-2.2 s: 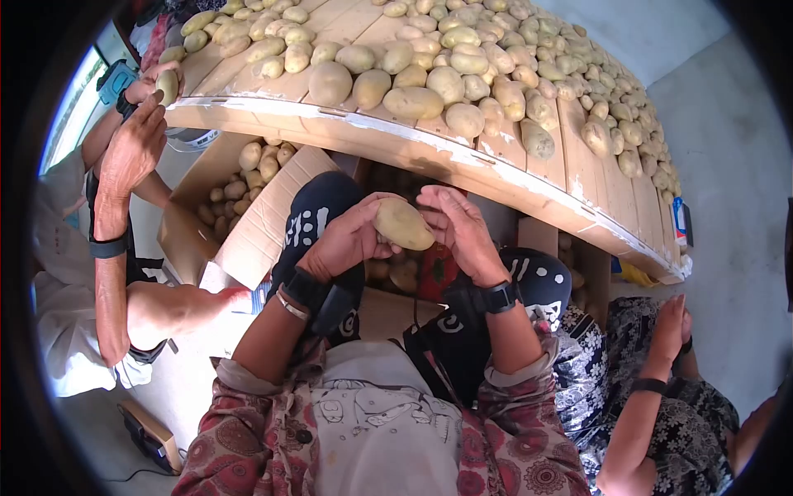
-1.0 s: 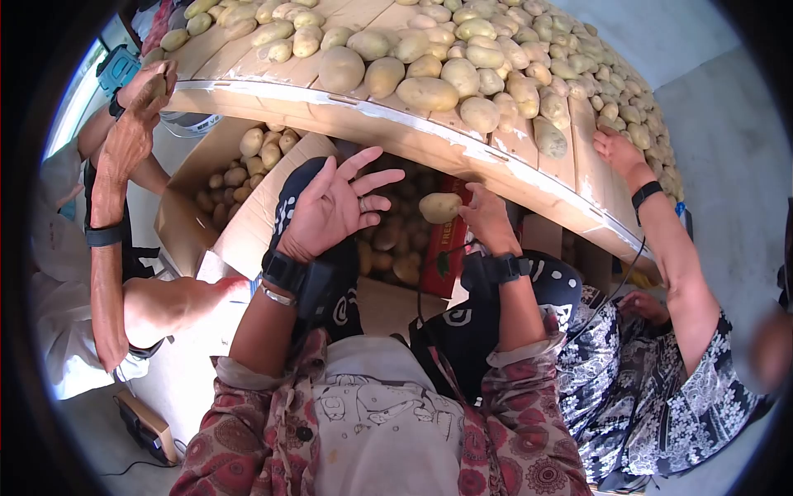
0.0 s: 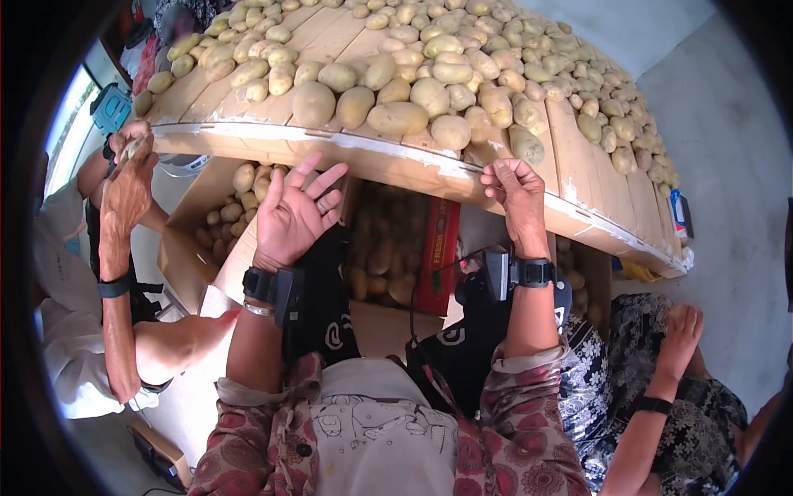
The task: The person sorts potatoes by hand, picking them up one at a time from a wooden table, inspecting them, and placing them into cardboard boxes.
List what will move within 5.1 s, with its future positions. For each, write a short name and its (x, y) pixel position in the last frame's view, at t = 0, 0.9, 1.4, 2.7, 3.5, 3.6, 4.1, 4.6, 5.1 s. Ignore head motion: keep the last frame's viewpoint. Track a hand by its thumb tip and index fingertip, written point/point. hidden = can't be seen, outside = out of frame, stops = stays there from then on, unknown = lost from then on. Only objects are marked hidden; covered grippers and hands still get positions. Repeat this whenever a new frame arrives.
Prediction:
round tan potato: (450, 131) (449, 127) (481, 125) (397, 151) hidden hidden hidden hidden hidden
left hand: (276, 169)/(322, 152) (332, 129)/(344, 129) (332, 138)/(339, 136) (383, 147)/(398, 142) (367, 148)/(380, 154) (365, 146)/(377, 152) (334, 134)/(346, 135) (323, 131)/(330, 134) (331, 142)/(339, 140)
right hand: (498, 160)/(492, 165) (445, 144)/(454, 112) (501, 99)/(477, 100) (418, 152)/(408, 130) (459, 141)/(456, 127) (490, 119)/(486, 112) (539, 109)/(533, 103) (498, 121)/(505, 111) (468, 124)/(491, 110)

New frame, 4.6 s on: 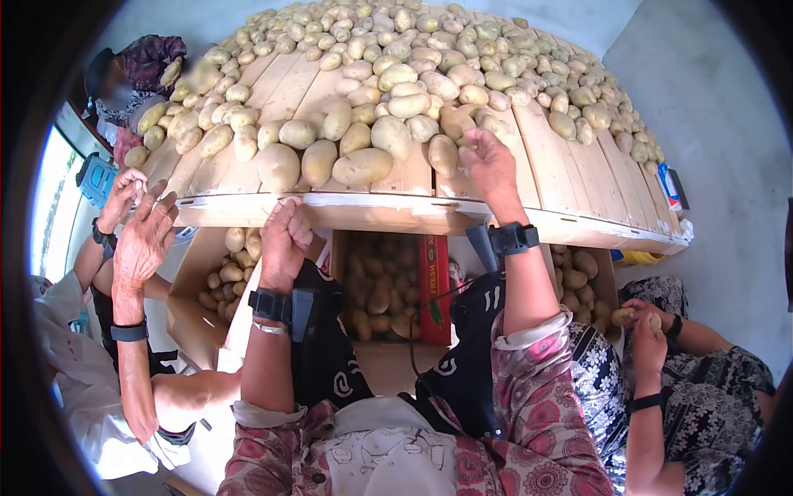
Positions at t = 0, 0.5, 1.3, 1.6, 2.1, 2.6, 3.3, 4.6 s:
oblong yellow potato: (442, 155) (437, 150) (456, 172) (457, 170) (443, 174) (368, 210) (373, 213) hidden
left hand: (289, 198)/(296, 200) (299, 207)/(305, 204) (306, 205)/(312, 204) (303, 200)/(309, 201) (307, 218)/(300, 211) (324, 198)/(344, 206) (346, 204)/(365, 223) (325, 202)/(333, 205)
right hand: (458, 150)/(465, 136) (430, 159)/(451, 137) (477, 146)/(440, 153) (471, 143)/(438, 153) (452, 145)/(424, 153) (365, 207)/(383, 207) (381, 220)/(373, 200) (564, 153)/(553, 148)

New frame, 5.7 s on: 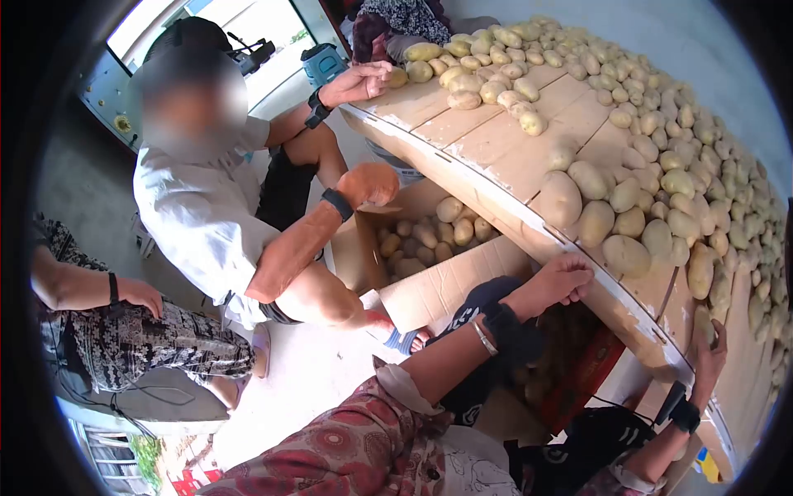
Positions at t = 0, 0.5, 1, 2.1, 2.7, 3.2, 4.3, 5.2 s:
large greenish-grey potato: (704, 327) (712, 327) (615, 311) (631, 298) (600, 300) stops
left hand: (590, 273)/(591, 277) (597, 279)/(597, 282) (616, 281)/(616, 315) (635, 302)/(619, 279) (592, 260)/(596, 287) (598, 266)/(600, 287) (596, 263)/(604, 284) (598, 270)/(604, 288)
right hand: (703, 334)/(716, 320) (733, 323)/(718, 308) (636, 292)/(627, 297) (666, 273)/(651, 274) (626, 283)/(614, 285) (628, 282)/(616, 283) stops

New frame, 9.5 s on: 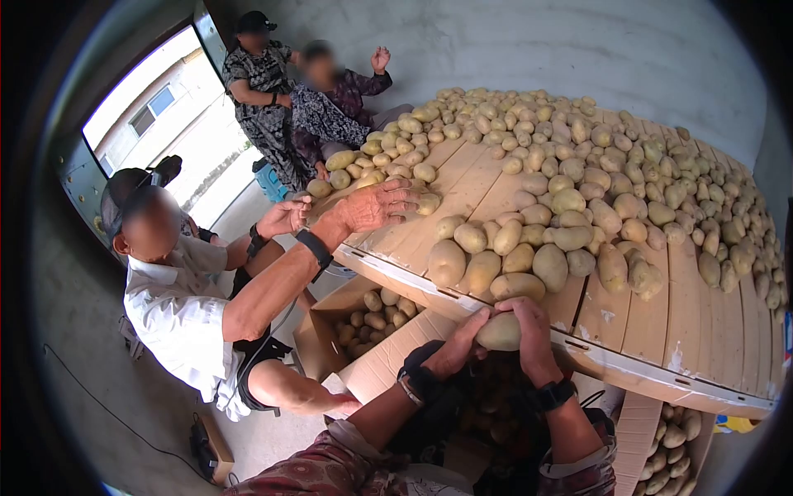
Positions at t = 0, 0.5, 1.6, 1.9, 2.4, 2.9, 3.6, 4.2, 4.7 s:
left hand: (485, 309)/(504, 324) (478, 307)/(500, 303) (488, 322)/(505, 335) (493, 321)/(508, 342) (498, 327)/(506, 355) stops

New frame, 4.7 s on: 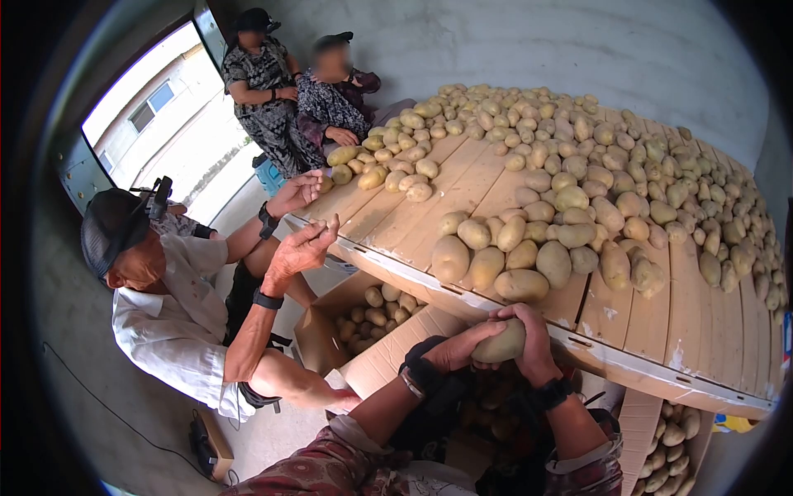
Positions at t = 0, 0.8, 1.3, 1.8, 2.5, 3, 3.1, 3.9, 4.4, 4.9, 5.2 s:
left hand: (500, 321)/(507, 349) (500, 320)/(509, 347) (504, 320)/(508, 350) (505, 334)/(513, 356) (503, 328)/(520, 348) (497, 304)/(516, 339) (497, 306)/(517, 341) (495, 301)/(517, 338) stops
right hand: (521, 305)/(503, 315) (521, 307)/(504, 316) (524, 306)/(506, 315) (512, 320)/(501, 327) (529, 312)/(496, 326) (529, 304)/(493, 316) (529, 306)/(499, 322) (525, 305)/(500, 331) stops

